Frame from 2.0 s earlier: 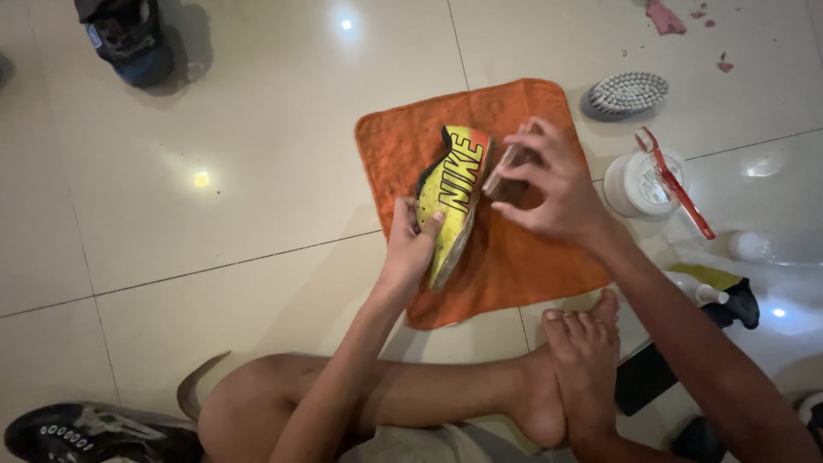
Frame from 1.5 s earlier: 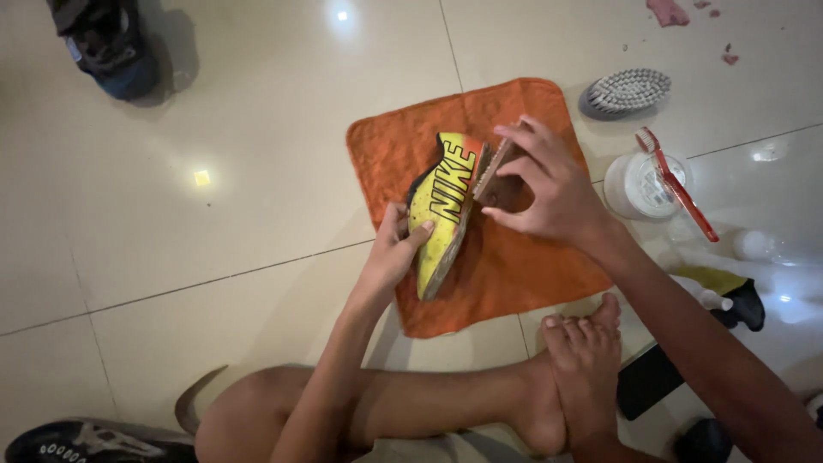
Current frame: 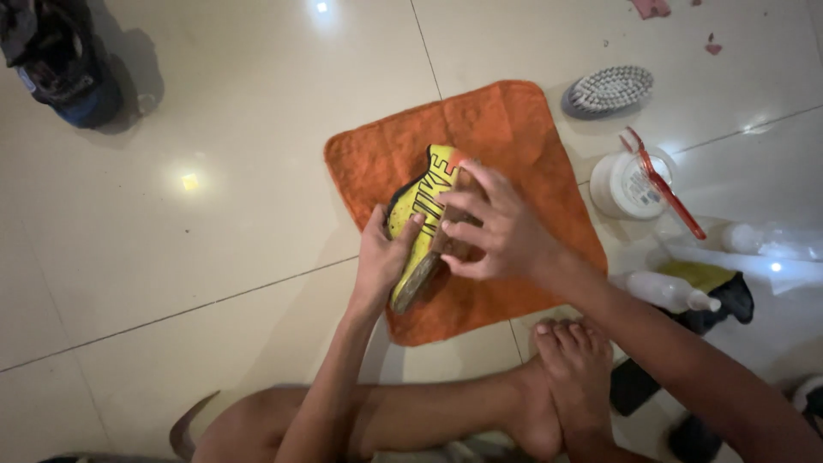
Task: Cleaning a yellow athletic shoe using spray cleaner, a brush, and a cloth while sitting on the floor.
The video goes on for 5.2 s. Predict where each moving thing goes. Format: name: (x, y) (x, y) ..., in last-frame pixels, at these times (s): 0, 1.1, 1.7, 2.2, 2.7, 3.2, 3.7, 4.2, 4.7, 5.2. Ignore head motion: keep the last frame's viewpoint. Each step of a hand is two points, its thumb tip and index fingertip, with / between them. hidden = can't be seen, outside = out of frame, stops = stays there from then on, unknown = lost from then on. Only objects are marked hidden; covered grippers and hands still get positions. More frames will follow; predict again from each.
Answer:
wooden scrub brush: (458, 216) (473, 169) (460, 203) (463, 207) (464, 209) (453, 211) (462, 190) (476, 163) (479, 167) (472, 181)
right hand: (442, 249)/(448, 220) (451, 212)/(460, 179) (446, 230)/(454, 206) (452, 251)/(451, 223) (455, 254)/(456, 229) (437, 252)/(442, 222) (444, 240)/(449, 207) (455, 205)/(461, 171) (459, 205)/(466, 173) (448, 226)/(456, 194)

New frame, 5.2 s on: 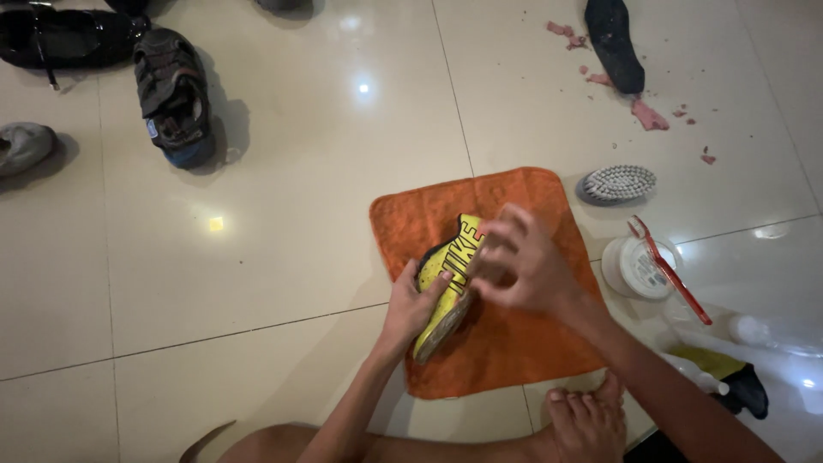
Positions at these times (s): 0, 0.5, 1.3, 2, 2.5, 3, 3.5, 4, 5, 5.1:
yellow Nike shoe: (450, 283) (449, 283) (456, 280) (457, 282) (453, 283) (453, 289) (409, 333) (400, 366) (428, 348) (433, 352)
wooden scrub brush: (494, 252) (485, 260) (567, 228) (585, 209) (526, 133) (515, 132) stops
orange cloth: (490, 286) (490, 286) (490, 286) (490, 286) (490, 286) (502, 301) (517, 373) (526, 379) (553, 359) (545, 339)
left hand: (452, 273)/(439, 273) (453, 274)/(439, 274) (452, 273)/(438, 275) (451, 271)/(438, 274) (446, 275)/(436, 276) (443, 280)/(432, 284) (397, 325)/(393, 318) (388, 353)/(384, 355) (419, 337)/(409, 332) (424, 339)/(414, 337)
right hand: (472, 288)/(482, 260) (468, 295)/(476, 268) (613, 212)/(585, 215) (630, 196)/(602, 192) (574, 121)/(555, 128) (503, 239)/(506, 209) (492, 396)/(494, 366) (550, 363)/(543, 347) (515, 284)/(502, 273) (519, 268)/(508, 254)

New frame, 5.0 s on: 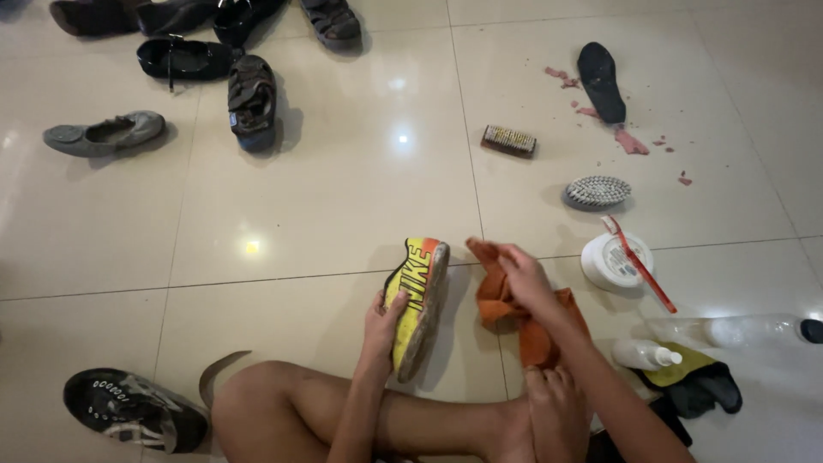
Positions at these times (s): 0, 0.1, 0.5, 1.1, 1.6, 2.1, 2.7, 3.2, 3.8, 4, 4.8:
orange cloth: (517, 309) (514, 295) (505, 297) (511, 306) (519, 314) (512, 308) (512, 309) (529, 313) (533, 313) (534, 316) (525, 326)
left hand: (409, 288)/(403, 290) (413, 289)/(406, 293) (415, 286)/(406, 288) (422, 282)/(412, 284) (417, 290)/(417, 285) (424, 283)/(415, 289) (428, 284)/(418, 289) (426, 283)/(416, 288) (424, 292)/(421, 288) stops
right hand: (499, 262)/(489, 254) (503, 250)/(496, 241) (493, 246)/(487, 244) (500, 255)/(496, 233) (514, 282)/(487, 257) (491, 260)/(466, 239) (472, 263)/(448, 238) (466, 274)/(450, 251) (474, 279)/(459, 245) (472, 286)/(460, 251) (468, 319)/(449, 279)

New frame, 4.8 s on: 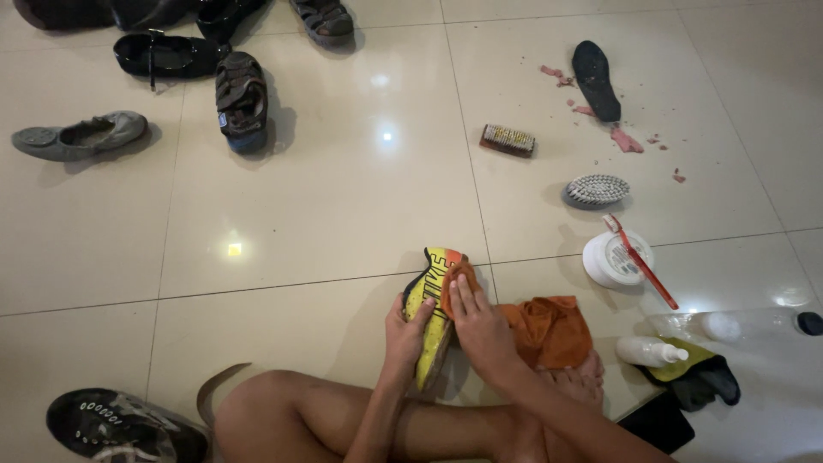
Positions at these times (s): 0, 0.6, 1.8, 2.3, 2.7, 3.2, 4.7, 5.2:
yellow Nike shoe: (432, 314) (432, 315) (417, 304) (395, 293) (382, 285) (376, 286) (436, 297) (428, 296)
orange cloth: (535, 329) (532, 333) (519, 346) (515, 349) (514, 352) (520, 347) (512, 266) (480, 299)
left hand: (433, 299)/(429, 296) (427, 299)/(425, 295) (411, 289)/(409, 285) (386, 285)/(386, 286) (373, 281)/(371, 282) (365, 278)/(358, 273) (425, 293)/(418, 279) (417, 287)/(415, 275)
right hand: (473, 322)/(454, 282) (469, 345)/(444, 307) (464, 372)/(435, 344) (461, 374)/(431, 347) (452, 378)/(425, 351) (467, 370)/(442, 328) (516, 228)/(512, 217) (461, 305)/(449, 271)

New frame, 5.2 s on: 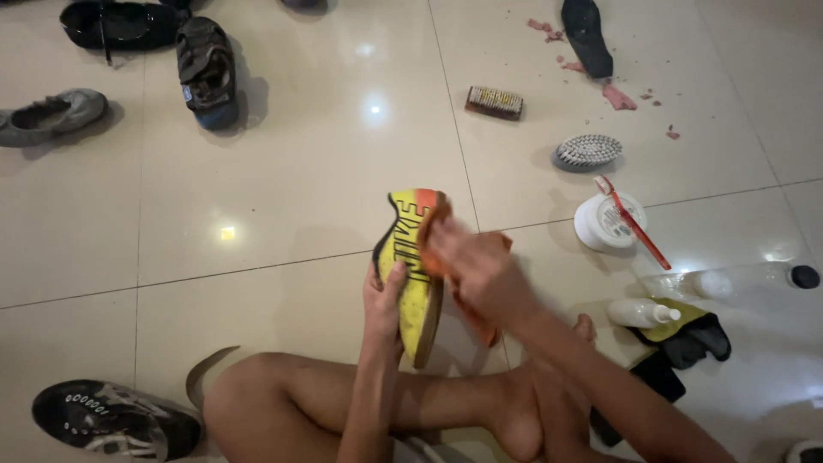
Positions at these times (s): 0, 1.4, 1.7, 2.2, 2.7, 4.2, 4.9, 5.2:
yellow Nike shoe: (413, 270) (397, 266) (400, 267) (395, 264) (393, 276) (423, 292) stops
orange cloth: (465, 270) (441, 324) (440, 318) (444, 324) (470, 316) (462, 298) (472, 287) (469, 297)
left hand: (401, 262)/(399, 250) (377, 264)/(384, 254) (382, 264)/(385, 252) (378, 266)/(381, 256) (382, 270)/(380, 258) (422, 282)/(419, 271) (424, 282)/(420, 271) (429, 286)/(425, 277)
right hand: (447, 277)/(433, 243) (459, 349)/(412, 333) (470, 343)/(416, 312) (457, 349)/(418, 324) (486, 296)/(450, 263) (474, 265)/(448, 238) (493, 243)/(459, 212) (485, 264)/(458, 236)

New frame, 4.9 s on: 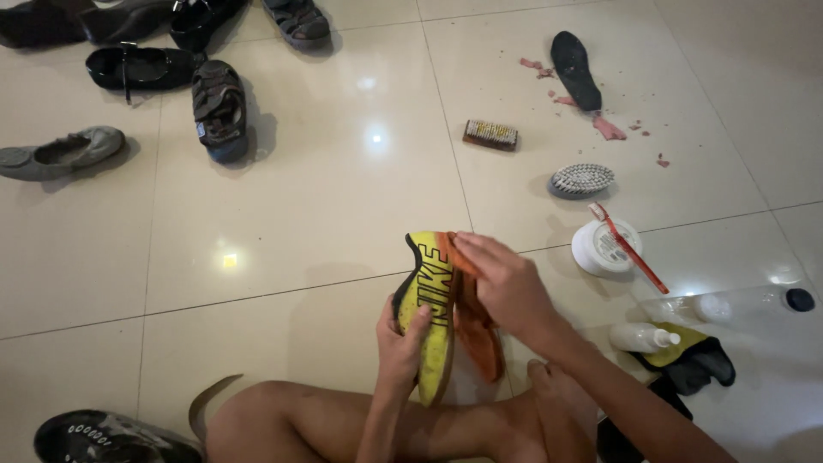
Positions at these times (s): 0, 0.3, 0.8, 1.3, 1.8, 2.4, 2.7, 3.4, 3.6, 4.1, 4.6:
yellow Nike shoe: (430, 313) (431, 319) (415, 309) (410, 307) (398, 296) (366, 292) (337, 287) (358, 285) (353, 285) (346, 289) (343, 295)
orange cloth: (473, 311) (470, 321) (476, 311) (470, 321) (468, 327) (462, 336) (464, 350) (513, 307) (512, 306) (507, 314) (503, 316)
left hand: (426, 307)/(422, 296) (430, 310)/(427, 302) (414, 305)/(410, 292) (404, 299)/(401, 290) (388, 286)/(387, 280) (353, 285)/(351, 280) (321, 284)/(314, 279) (342, 274)/(335, 264) (336, 274)/(329, 265) (329, 287)/(321, 292) (318, 294)/(295, 304)
right hand: (492, 267)/(459, 238) (485, 288)/(458, 262) (455, 321)/(433, 304) (466, 348)/(430, 323) (453, 348)/(422, 332) (433, 370)/(412, 349) (439, 387)/(411, 373) (539, 277)/(534, 259) (545, 274)/(533, 260) (535, 278)/(524, 269) (528, 275)/(514, 270)

